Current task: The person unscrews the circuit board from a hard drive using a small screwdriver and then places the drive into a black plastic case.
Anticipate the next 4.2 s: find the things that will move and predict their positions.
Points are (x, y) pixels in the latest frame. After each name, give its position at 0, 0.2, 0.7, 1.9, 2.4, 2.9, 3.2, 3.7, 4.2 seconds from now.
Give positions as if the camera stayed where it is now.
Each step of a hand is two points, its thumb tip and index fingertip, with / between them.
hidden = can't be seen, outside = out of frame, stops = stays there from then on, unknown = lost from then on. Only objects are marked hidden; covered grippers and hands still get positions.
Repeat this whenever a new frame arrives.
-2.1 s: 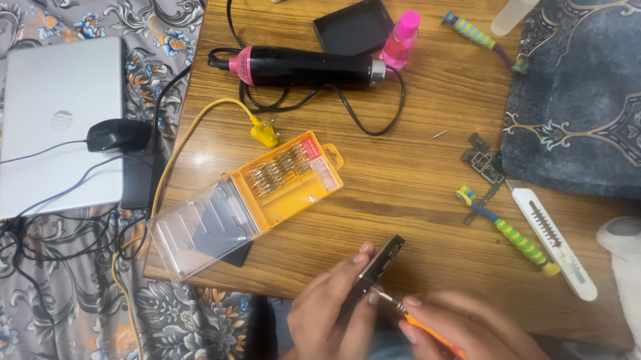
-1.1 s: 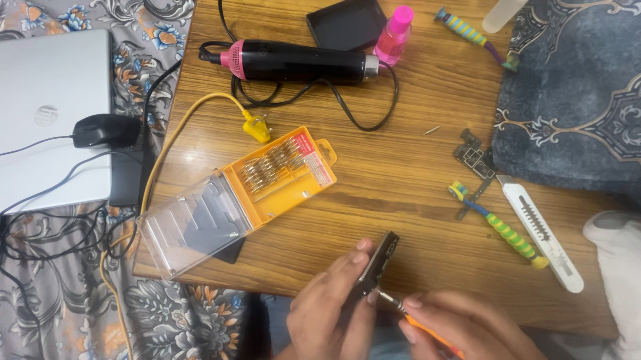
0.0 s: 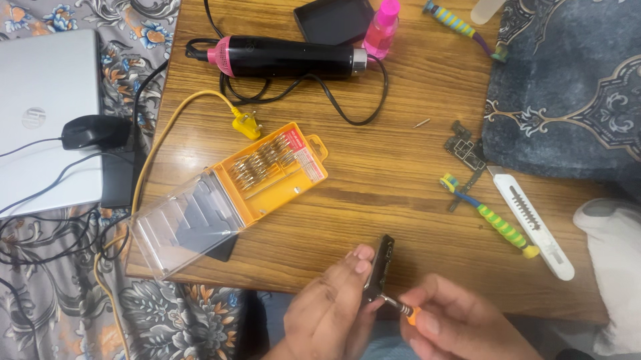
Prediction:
2.5-inch hard drive: (379, 270) (379, 271) (368, 281) (376, 274) (376, 275) (379, 273) (378, 275) (376, 277) (348, 268)
small red and orange screwdriver: (413, 316) (416, 321) (433, 333) (397, 314) (396, 312) (425, 321) (433, 333) (422, 317) (410, 263)
left hand: (376, 287)/(359, 259) (380, 286)/(361, 262) (370, 293)/(356, 260) (375, 296)/(356, 263) (375, 302)/(357, 263) (375, 285)/(362, 265) (373, 288)/(359, 267) (379, 289)/(358, 259) (353, 260)/(318, 240)
right hand: (420, 319)/(409, 313) (423, 315)/(409, 320) (423, 342)/(423, 314) (430, 359)/(412, 330) outside/(414, 329) (420, 348)/(417, 325) (414, 336)/(418, 316) (426, 312)/(410, 311) (414, 272)/(405, 248)

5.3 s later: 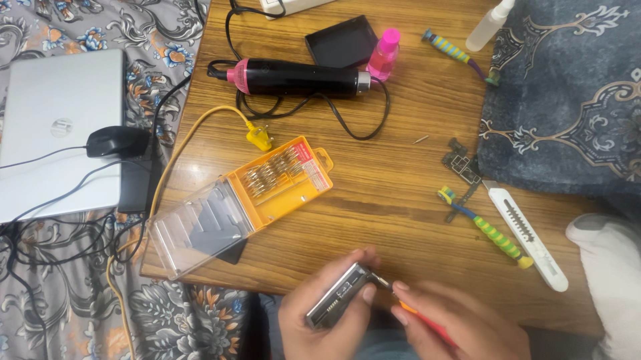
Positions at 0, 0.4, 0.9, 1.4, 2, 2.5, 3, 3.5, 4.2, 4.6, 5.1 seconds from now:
2.5-inch hard drive: (339, 296) (337, 298) (345, 313) (346, 317) (353, 327) (355, 324) (354, 325) (354, 325) (358, 328) (365, 327) (345, 247)
small red and orange screwdriver: (415, 313) (411, 315) (385, 294) (401, 301) (434, 336) (431, 338) (430, 339) (423, 337) (436, 323) (440, 329) (423, 171)
left hand: (368, 291)/(358, 255) (365, 291)/(355, 257) (367, 294)/(358, 263) (361, 297)/(359, 265) (369, 302)/(364, 272) (369, 307)/(366, 271) (371, 298)/(366, 269) (368, 301)/(368, 269) (363, 300)/(364, 273) (361, 298)/(368, 273) (353, 234)/(312, 201)
right hand: (401, 312)/(406, 285) (399, 314)/(404, 293) (407, 317)/(403, 302) (414, 309)/(400, 301) (410, 332)/(421, 308) (407, 331)/(415, 308) (407, 334)/(418, 310) (403, 330)/(409, 300) (418, 329)/(411, 308) (428, 306)/(417, 332) (412, 178)/(407, 162)

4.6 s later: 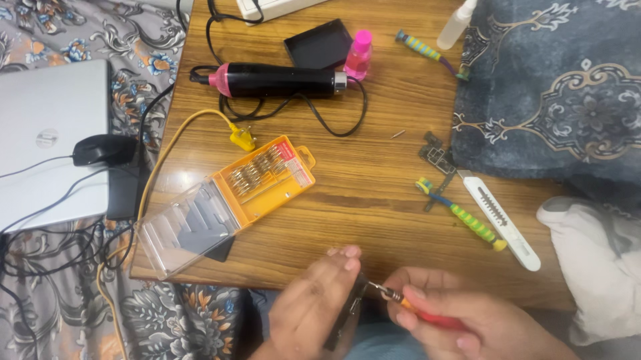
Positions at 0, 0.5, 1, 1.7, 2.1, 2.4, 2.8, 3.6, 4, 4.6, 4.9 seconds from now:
2.5-inch hard drive: (348, 312) (330, 241) (366, 226) (359, 223) (356, 220) (356, 220) (356, 220) (356, 220) (369, 207) (441, 234) (445, 249)
small red and orange screwdriver: (419, 310) (399, 162) (374, 180) stops
left hand: (345, 286)/(349, 260) (337, 228)/(297, 198) (396, 268)/(350, 186) (374, 262)/(332, 194) (360, 264)/(330, 241) (358, 265)/(331, 251) (357, 259)/(325, 245) (185, 312)/(168, 321) outside (161, 247)/(119, 218) (123, 214)/(111, 203)
right hand: (409, 291)/(399, 317) (391, 171)/(386, 156) (430, 232)/(423, 212) (440, 278)/(437, 263) (432, 274)/(435, 262) (432, 276)/(434, 263) (433, 278)/(435, 269) (334, 249)/(384, 163) (354, 237)/(372, 168) (486, 243)/(425, 204) (486, 260)/(424, 222)

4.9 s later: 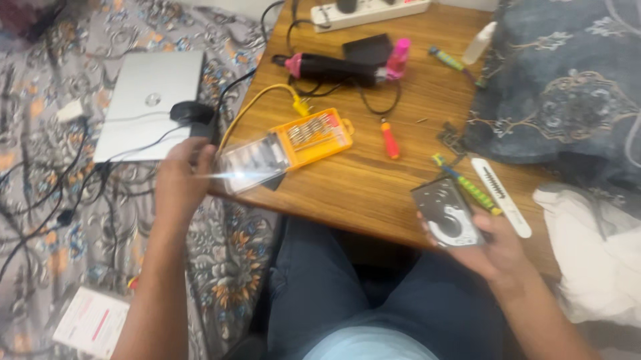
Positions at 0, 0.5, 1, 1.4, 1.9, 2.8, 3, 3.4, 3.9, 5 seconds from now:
2.5-inch hard drive: (448, 213) (444, 221) (448, 221) (443, 216) (430, 266) (412, 300) (409, 300) (402, 295) (421, 306) (414, 307)
black plastic drive case: (368, 50) (370, 51) (366, 28) (341, 173) (365, 252) (389, 263) (388, 264) (387, 268) (389, 276) (395, 287)
left hand: (212, 153)/(205, 146) (365, 66)/(356, 36) (360, 56)/(346, 9) (348, 156)/(338, 145) (333, 241)/(349, 219) (363, 276)/(382, 245) (368, 280)/(383, 249) (372, 286)/(372, 247) (374, 296)/(375, 248) (394, 313)/(386, 267)
right hand: (479, 218)/(434, 195) (475, 227)/(428, 207) (484, 226)/(433, 205) (474, 210)/(431, 192) (469, 241)/(415, 239) outside/(419, 260) (423, 359)/(419, 265) (403, 350)/(423, 267) (424, 355)/(441, 279) (415, 351)/(434, 283)

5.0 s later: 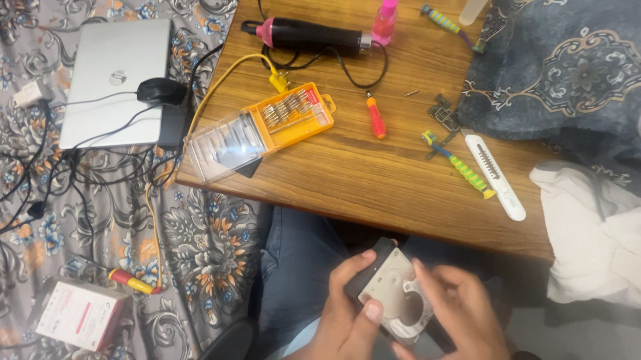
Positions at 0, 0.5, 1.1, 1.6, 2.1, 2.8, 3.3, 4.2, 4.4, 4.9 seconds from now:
2.5-inch hard drive: (399, 297) (410, 309) (393, 316) (385, 309) (397, 325) (388, 313) (372, 258) (209, 228) (211, 231) (217, 232)
black plastic drive case: (379, 277) (393, 301) (367, 304) (364, 296) (379, 315) (372, 297) (364, 245) (202, 221) (205, 225) (212, 225)
orange screwdriver bit box with clear lid: (261, 131) (261, 131) (261, 131) (261, 131) (261, 131) (261, 131) (261, 131) (260, 124) (271, 107) (288, 103)
left hand: (377, 306)/(368, 257) (387, 330)/(375, 263) (381, 302)/(375, 256) (377, 291)/(379, 258) (384, 311)/(395, 273) (376, 298)/(379, 257) (363, 283)/(356, 254) (210, 247)/(192, 218) (213, 243)/(197, 216) (221, 241)/(209, 215)
right hand: (401, 340)/(419, 271) (438, 287)/(434, 296) (412, 298)/(418, 304) (389, 341)/(407, 286) (420, 324)/(416, 285) (404, 343)/(402, 300) (396, 282)/(382, 255) (264, 148)/(254, 104) (268, 130)/(268, 77) (257, 153)/(238, 146)

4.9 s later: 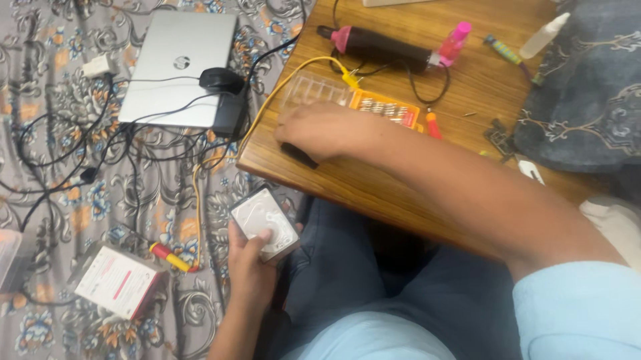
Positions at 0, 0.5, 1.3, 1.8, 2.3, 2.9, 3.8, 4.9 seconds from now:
2.5-inch hard drive: (264, 225) (277, 229) (370, 241) (400, 268) (406, 285) (413, 307) hidden hidden
black plastic drive case: (260, 217) (273, 221) (370, 231) (398, 260) (415, 263) (415, 277) (414, 277) (398, 291)
flat black case lid: (299, 154) (309, 152) (415, 272) (438, 280) (448, 282) (474, 305) (435, 289) (415, 302)
left hand: (269, 234)/(257, 207) (278, 236)/(268, 210) (374, 283)/(366, 229) (422, 314)/(402, 246) (441, 322)/(418, 250) (401, 294)/(406, 262) (438, 319)/(416, 257) (382, 281)/(393, 278)
right hand: (308, 151)/(291, 143) (298, 156)/(282, 144) (445, 276)/(439, 243) (436, 308)/(458, 258) (432, 323)/(461, 258) (506, 324)/(469, 261) (441, 321)/(455, 261) (427, 323)/(429, 290)

